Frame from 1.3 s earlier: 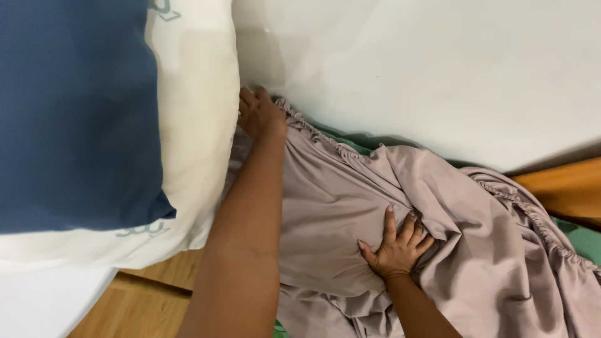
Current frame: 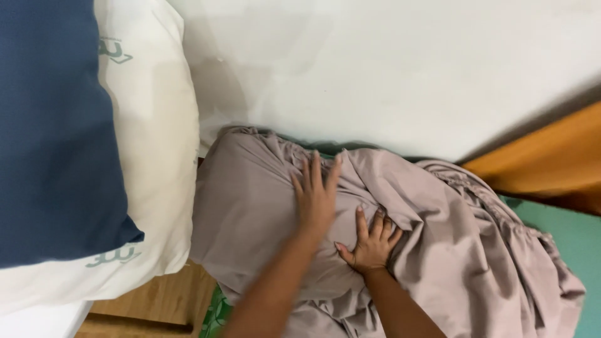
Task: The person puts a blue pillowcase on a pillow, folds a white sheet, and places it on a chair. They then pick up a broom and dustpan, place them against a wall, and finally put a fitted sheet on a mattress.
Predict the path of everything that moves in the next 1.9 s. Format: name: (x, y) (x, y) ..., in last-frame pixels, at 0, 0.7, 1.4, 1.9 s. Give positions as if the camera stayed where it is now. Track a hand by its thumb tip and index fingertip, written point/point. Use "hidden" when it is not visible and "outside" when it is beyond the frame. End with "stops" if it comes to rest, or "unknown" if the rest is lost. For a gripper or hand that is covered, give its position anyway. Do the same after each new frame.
mauve fitted sheet: (394, 235) (398, 254) (386, 245) (389, 239)
left hand: (331, 189)/(332, 158) (363, 273)/(323, 211) (360, 281)/(316, 216) (364, 276)/(318, 212)
right hand: (337, 240)/(361, 207) (356, 222)/(376, 201) (448, 124)/(452, 116) (357, 157)/(357, 141)

